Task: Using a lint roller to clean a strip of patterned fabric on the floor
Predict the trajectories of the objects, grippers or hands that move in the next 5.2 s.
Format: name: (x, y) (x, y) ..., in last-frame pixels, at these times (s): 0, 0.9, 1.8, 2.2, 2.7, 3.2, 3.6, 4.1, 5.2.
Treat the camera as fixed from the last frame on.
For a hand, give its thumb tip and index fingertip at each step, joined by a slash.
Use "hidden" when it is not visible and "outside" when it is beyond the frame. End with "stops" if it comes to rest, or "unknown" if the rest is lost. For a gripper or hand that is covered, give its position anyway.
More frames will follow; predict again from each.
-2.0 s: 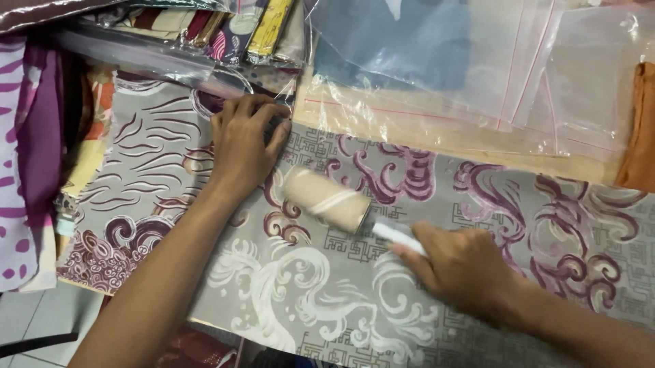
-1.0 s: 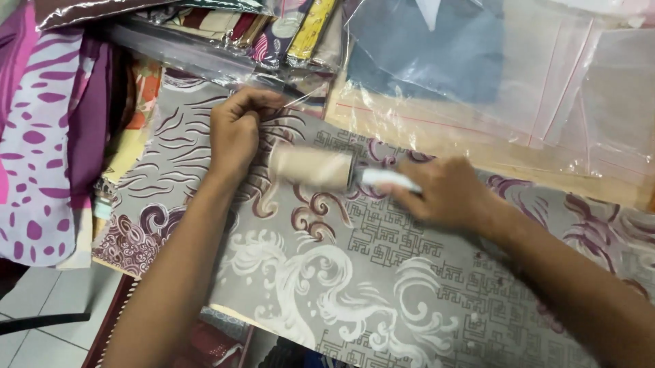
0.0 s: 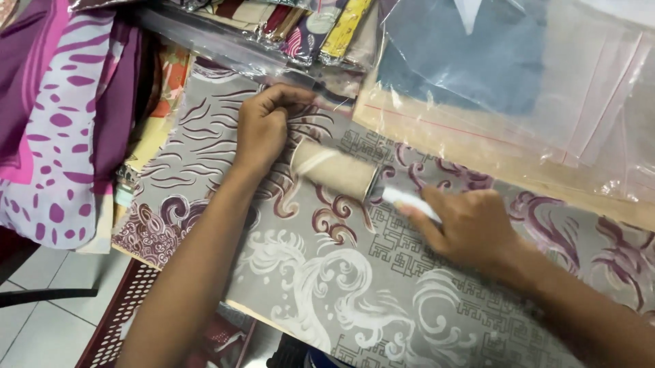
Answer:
lint roller with white handle: (353, 177) (329, 216) (294, 312) (336, 226) (322, 260) (299, 322) (295, 344) (343, 224) (319, 264)
left hand: (283, 117)/(314, 96) (281, 121)/(307, 95) (276, 128)/(304, 94) (283, 125)/(307, 94) (285, 123)/(309, 94) stops
right hand: (408, 212)/(431, 208) (379, 248)/(402, 249) (352, 329)/(379, 325) (384, 263)/(406, 261) (381, 286)/(404, 296) (367, 339)/(392, 333) (357, 350)/(383, 335) (402, 244)/(420, 244) (385, 281)/(401, 273)

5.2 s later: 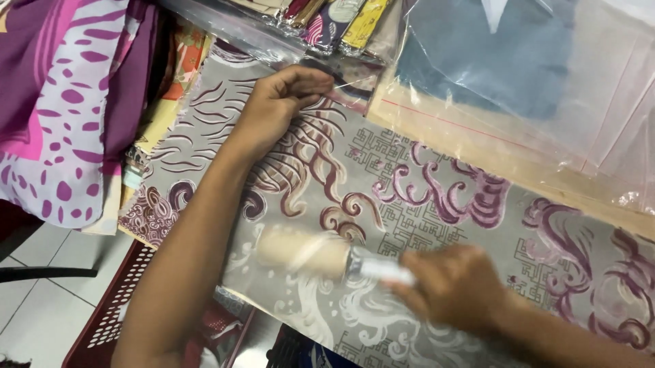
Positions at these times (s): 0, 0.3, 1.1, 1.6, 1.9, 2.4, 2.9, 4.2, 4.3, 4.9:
lint roller with white handle: (327, 257) (420, 129) (373, 180) (351, 144) (317, 178) (328, 170) (303, 209) (294, 219) (284, 245) (324, 179)
left hand: (301, 108)/(326, 79) (305, 109)/(328, 81) (302, 109)/(327, 80) (277, 100)/(278, 85) (272, 108)/(280, 78) (271, 107)/(277, 76) (268, 110)/(269, 80) (266, 110)/(267, 76) (266, 111)/(267, 75) (267, 109)/(261, 69)
right hand: (394, 278)/(411, 272) (458, 179)/(479, 180) (423, 231)/(439, 222) (405, 193)/(426, 191) (363, 223)/(383, 203) (371, 213)/(397, 210) (361, 249)/(379, 247) (346, 251)/(372, 252) (338, 271)/(358, 260) (377, 203)/(403, 197)

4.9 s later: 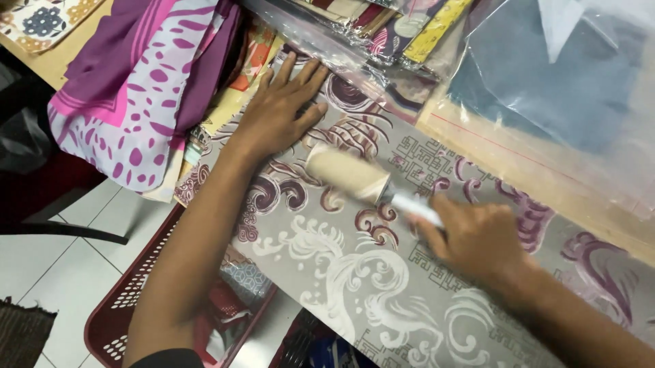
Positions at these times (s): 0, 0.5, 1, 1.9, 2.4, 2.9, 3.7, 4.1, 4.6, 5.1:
lint roller with white handle: (365, 182) (375, 166) (395, 145) (356, 190) (355, 185) (379, 160) (357, 199) (344, 210) (357, 187) (372, 157)
left hand: (325, 107)/(325, 69) (316, 97)/(310, 81) (315, 97)/(313, 62) (318, 98)/(315, 61) (291, 86)/(294, 60) (291, 87)/(295, 67) (309, 98)/(314, 65) stops
right hand: (416, 213)/(442, 212) (419, 211)/(442, 209) (433, 198)/(458, 200) (402, 232)/(421, 224) (414, 227)/(422, 217) (424, 208)/(442, 207) (400, 243)/(421, 240) (403, 241)/(421, 236) (406, 223)/(427, 215) (415, 199)/(439, 197)

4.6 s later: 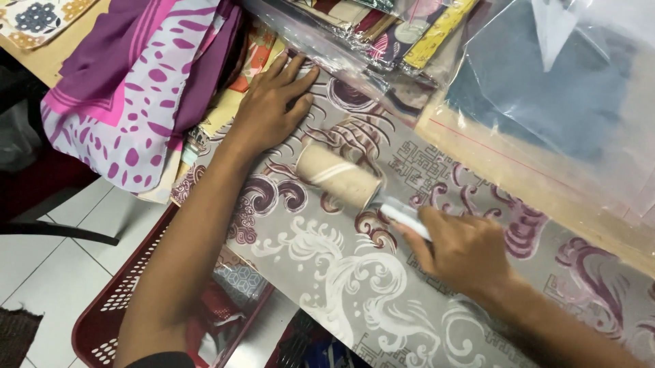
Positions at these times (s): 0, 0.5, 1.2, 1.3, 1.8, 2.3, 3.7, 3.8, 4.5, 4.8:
lint roller with white handle: (357, 186) (373, 157) (385, 123) (374, 131) (362, 135) (350, 132) (301, 209) (294, 218) (343, 102) (330, 96)
left hand: (310, 101)/(317, 71) (310, 99)/(316, 69) (304, 94)/(315, 68) (306, 96)/(312, 67) (296, 83)/(297, 64) (288, 88)/(294, 73) (288, 100)/(307, 71) (289, 98)/(307, 68) (266, 86)/(277, 54) (264, 91)/(269, 48)
right hand: (406, 222)/(427, 214) (415, 198)/(438, 197) (416, 169)/(448, 173) (412, 179)/(442, 183) (401, 180)/(427, 182) (388, 171)/(415, 178) (347, 245)/(376, 247) (337, 255)/(363, 249) (377, 143)/(408, 146) (363, 137)/(391, 141)

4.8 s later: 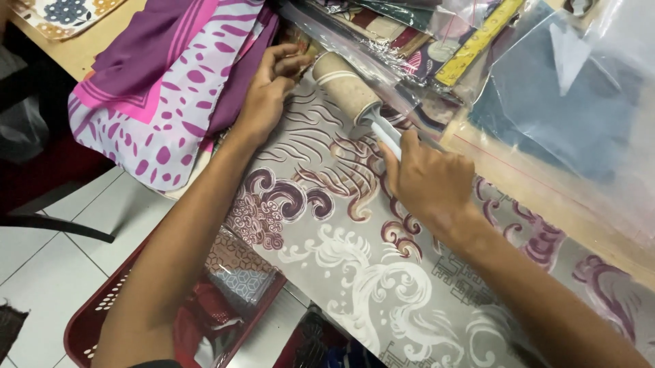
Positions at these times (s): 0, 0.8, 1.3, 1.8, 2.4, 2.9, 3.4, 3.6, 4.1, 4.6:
lint roller with white handle: (357, 99) (264, 230) (290, 224) (318, 247) (371, 105) (341, 94) (325, 118) (347, 82) (349, 85) (343, 167)
left hand: (289, 89)/(299, 47) (311, 55)/(330, 69) (314, 67)/(335, 69) (320, 83)/(331, 56) (305, 100)/(306, 73) (271, 87)/(279, 65) (262, 96)/(269, 69) (262, 92)/(275, 79) (261, 90)/(277, 80) (281, 95)/(311, 89)
right hand: (386, 142)/(413, 149) (310, 264)/(332, 249) (332, 260)/(358, 257) (380, 290)/(396, 274) (397, 152)/(428, 158) (372, 142)/(397, 143) (363, 152)/(388, 159) (372, 134)/(396, 141) (377, 135)/(400, 143) (382, 218)/(401, 220)

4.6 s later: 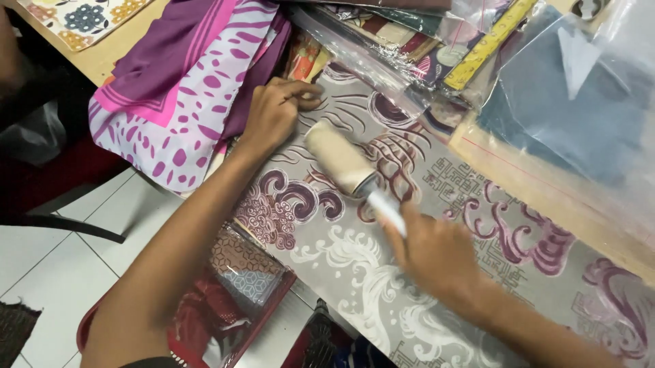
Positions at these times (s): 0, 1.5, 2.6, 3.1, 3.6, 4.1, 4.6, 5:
lint roller with white handle: (351, 171) (379, 150) (298, 108) (334, 125) (296, 90) (302, 146) (273, 139) (258, 174)
left hand: (291, 101)/(319, 95) (396, 201)/(390, 208) (281, 143)/(272, 130) (311, 161)/(301, 142) (284, 123)/(273, 116) (285, 176)/(276, 163) (256, 180)/(244, 170) (239, 211)/(230, 194)
right hand: (389, 220)/(408, 223) (377, 247)/(366, 231) (438, 225)/(429, 223) (439, 222)/(430, 219) (440, 221)/(432, 218) (442, 221)/(434, 218) (442, 218)/(434, 215) (443, 223)/(433, 221)

